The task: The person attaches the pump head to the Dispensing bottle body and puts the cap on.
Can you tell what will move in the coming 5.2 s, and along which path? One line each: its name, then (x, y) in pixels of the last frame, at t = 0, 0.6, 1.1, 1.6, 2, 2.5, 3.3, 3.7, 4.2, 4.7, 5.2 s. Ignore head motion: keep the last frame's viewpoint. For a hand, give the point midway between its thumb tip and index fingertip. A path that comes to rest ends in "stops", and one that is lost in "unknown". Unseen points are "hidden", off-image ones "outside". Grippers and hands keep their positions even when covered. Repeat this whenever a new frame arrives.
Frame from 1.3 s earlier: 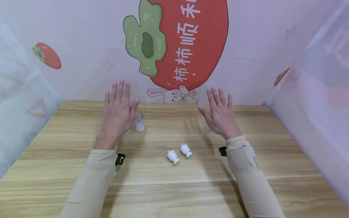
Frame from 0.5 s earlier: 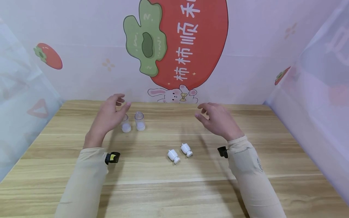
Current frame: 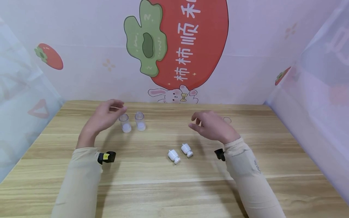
clear dispensing bottle body: (125, 124) (125, 123) (125, 122) (123, 119) (124, 111) (133, 104) (146, 108) (149, 111) (154, 113) (158, 116) (161, 120)
white pump head: (187, 150) (187, 150) (187, 150) (187, 151) (187, 150) (187, 150) (188, 147) (190, 139) (193, 131) (192, 124) (192, 119)
left hand: (122, 106) (125, 119) (123, 121) (122, 116) (123, 109) (134, 104) (147, 108) (150, 110) (152, 114) (155, 116) (159, 120)
right hand: (188, 125) (183, 138) (182, 143) (183, 149) (183, 151) (183, 151) (185, 149) (187, 142) (188, 134) (186, 126) (185, 122)

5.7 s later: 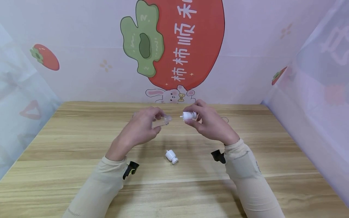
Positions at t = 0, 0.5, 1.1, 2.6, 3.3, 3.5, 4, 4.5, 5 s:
clear dispensing bottle body: (160, 122) (163, 122) (165, 123) stops
white pump head: (189, 116) (187, 116) (186, 114) (180, 119) stops
left hand: (160, 123) (162, 124) (163, 126) (167, 127) (169, 126) stops
right hand: (182, 119) (181, 118) (181, 117) (176, 121) stops

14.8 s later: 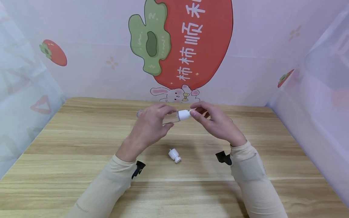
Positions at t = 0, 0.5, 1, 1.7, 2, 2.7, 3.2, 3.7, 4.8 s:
right hand: (188, 113) (200, 107) (208, 111) (208, 118) (209, 119) (208, 122) (209, 123) unknown

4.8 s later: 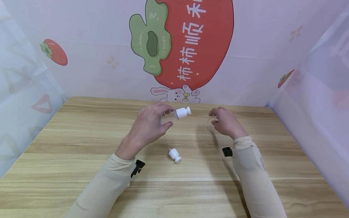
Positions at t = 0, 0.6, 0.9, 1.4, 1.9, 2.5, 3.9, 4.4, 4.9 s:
clear plastic cap: (213, 121) (210, 118) (208, 115) (205, 110) (204, 109) (200, 109) (192, 113) (189, 115) (189, 115)
right hand: (209, 119) (206, 115) (205, 113) (204, 110) (203, 106) (200, 108) (192, 112) (188, 114) (187, 114)

